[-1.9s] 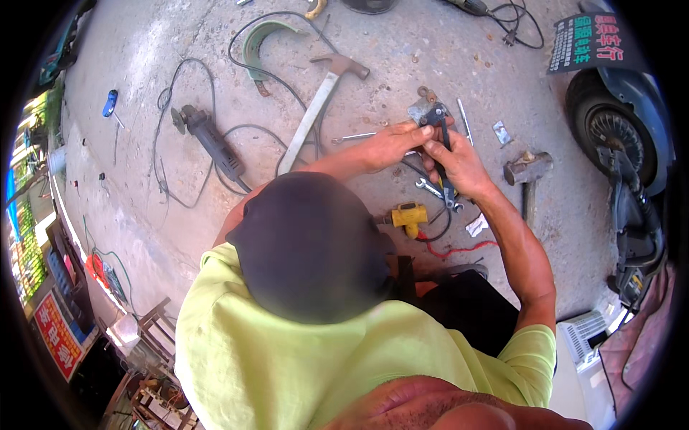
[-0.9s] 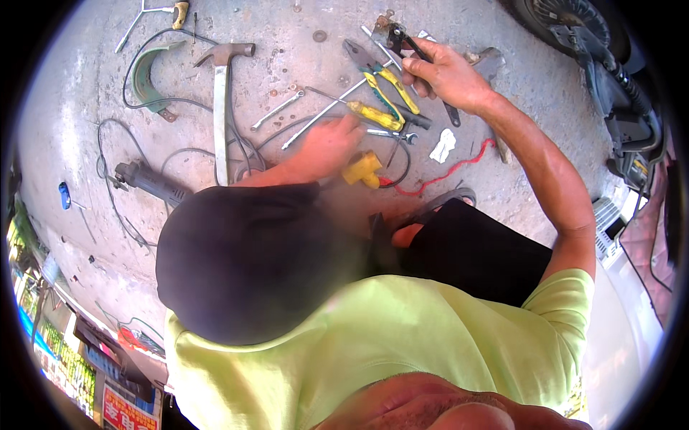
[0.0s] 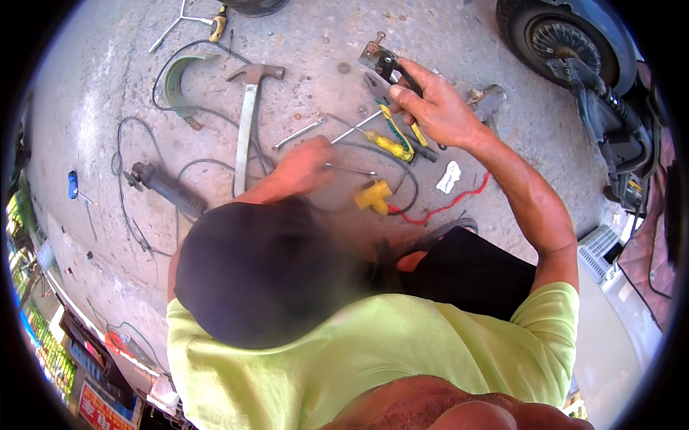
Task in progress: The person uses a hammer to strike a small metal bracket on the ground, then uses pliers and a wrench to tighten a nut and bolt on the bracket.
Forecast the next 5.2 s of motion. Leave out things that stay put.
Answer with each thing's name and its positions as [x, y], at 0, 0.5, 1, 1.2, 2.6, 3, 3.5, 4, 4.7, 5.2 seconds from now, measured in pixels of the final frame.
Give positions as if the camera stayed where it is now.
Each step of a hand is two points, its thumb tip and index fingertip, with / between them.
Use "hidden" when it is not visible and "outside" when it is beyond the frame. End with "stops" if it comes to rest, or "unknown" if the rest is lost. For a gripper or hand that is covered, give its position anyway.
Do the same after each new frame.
black metal bracket with bolt: [405, 80] [390, 86] [384, 110] [381, 116] [394, 112] [387, 107] [397, 104] [393, 104] [392, 118] [384, 166]
silver open-end wrench: [347, 169] [286, 108] [300, 106] [302, 109] [283, 63] [312, 83] [332, 122] [302, 105] [315, 102] [317, 148]
left hand: [329, 166]/[333, 160] [301, 92]/[312, 101] [315, 101]/[314, 99] [314, 106]/[313, 104] [265, 48]/[277, 41] [288, 75]/[289, 67] [318, 136]/[317, 127] [300, 109]/[296, 117] [312, 106]/[301, 110] [317, 154]/[309, 157]
right hand: [393, 91]/[388, 65] [384, 104]/[371, 85] [377, 118]/[365, 113] [377, 128]/[368, 130] [364, 100]/[367, 108] [356, 108]/[358, 100] [372, 118]/[373, 108] [370, 109]/[375, 120] [369, 122]/[376, 133] [363, 168]/[368, 179]

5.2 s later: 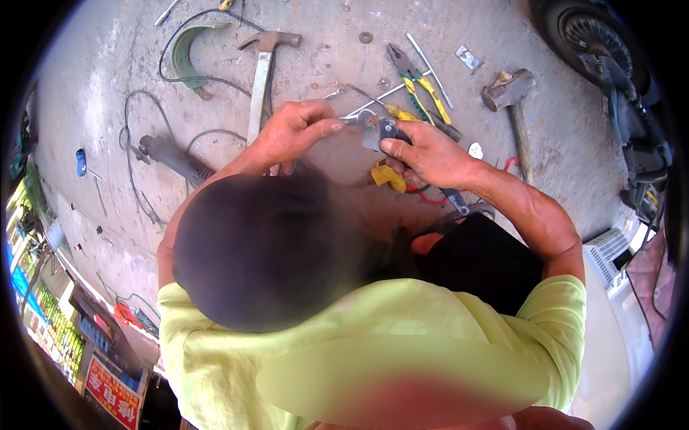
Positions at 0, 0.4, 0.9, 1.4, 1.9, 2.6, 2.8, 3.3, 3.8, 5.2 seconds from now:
black metal bracket with bolt: [407, 143] [406, 130] [406, 111] [418, 118] [415, 89] [423, 110] [420, 113] [410, 79] [406, 72] [424, 95]
silver open-end wrench: [336, 120] [337, 103] [355, 92] [348, 97] [361, 75] [350, 90] [348, 94] [367, 72] [373, 68] [357, 72]
left hand: [335, 126]/[326, 129] [346, 112]/[322, 108] [360, 92]/[351, 100] [354, 104]/[336, 102] [364, 76]/[358, 97] [363, 95]/[347, 100] [355, 103]/[337, 102] [368, 65]/[371, 96] [369, 59]/[380, 91] [366, 76]/[352, 90]
right hand: [384, 144]/[389, 156] [384, 130]/[388, 143] [387, 100]/[387, 118] [399, 121]/[408, 127] [391, 84]/[399, 99] [404, 110]/[413, 114] [401, 123]/[413, 130] [390, 72]/[395, 81] [397, 71]/[396, 56] [408, 101]/[403, 95]

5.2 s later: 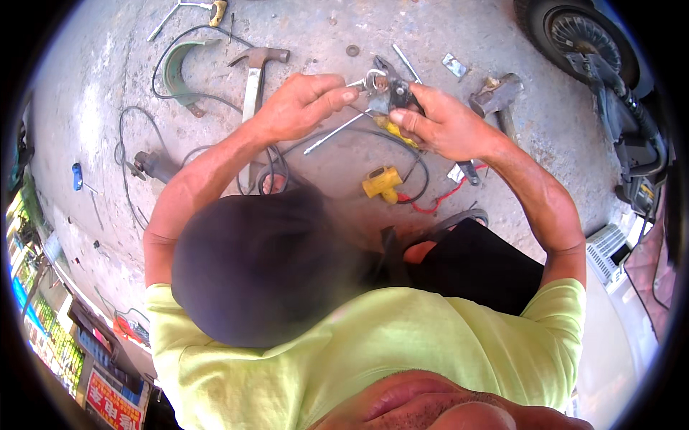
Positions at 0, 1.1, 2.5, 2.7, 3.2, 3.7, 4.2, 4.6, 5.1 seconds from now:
black metal bracket with bolt: [409, 107] [410, 104] [385, 55] [385, 51] [394, 48] [392, 79] [383, 64] [381, 59] [391, 82]
silver open-end wrench: [342, 88] [338, 94] [360, 80] [362, 67] [370, 79] [280, 13] [307, 69] [309, 71] [317, 70]
left hand: [352, 92]/[339, 105] [352, 90]/[334, 101] [355, 58]/[377, 85] [360, 61]/[376, 86] [375, 67]/[386, 91] [274, 3]/[282, 12] [332, 69]/[324, 54] [334, 54]/[342, 73] [324, 87]/[317, 88]
right hand: [394, 114]/[389, 109] [388, 108]/[395, 114] [377, 60]/[379, 58] [379, 52]/[378, 44] [398, 60]/[390, 27] [390, 83]/[373, 57] [378, 70]/[367, 43] [375, 66]/[372, 41] [372, 66]/[369, 70]

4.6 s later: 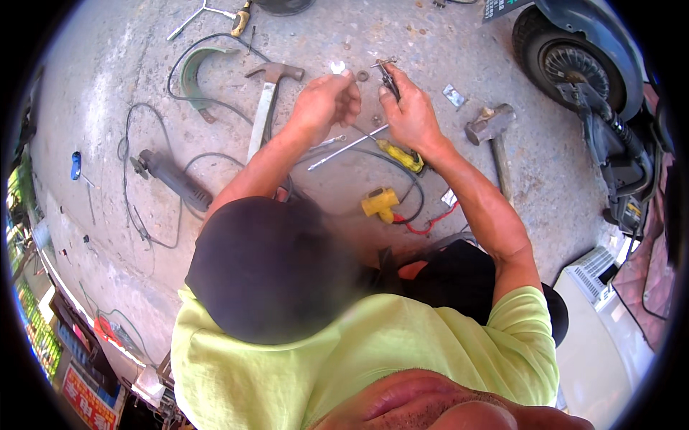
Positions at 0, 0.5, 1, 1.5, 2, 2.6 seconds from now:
black metal bracket with bolt: [391, 86] [397, 108] [397, 115] [405, 115] [402, 113] [383, 121]
left hand: [349, 77]/[354, 96] [333, 108]/[326, 108] [327, 106]/[324, 106] [324, 107]/[324, 102] [338, 108]/[338, 105] [348, 102]/[347, 101]
right hand: [385, 92]/[384, 68] [382, 91]/[378, 96] [380, 99]/[378, 106] [384, 98]/[388, 100] [390, 97]/[367, 104] [370, 110]/[363, 109]

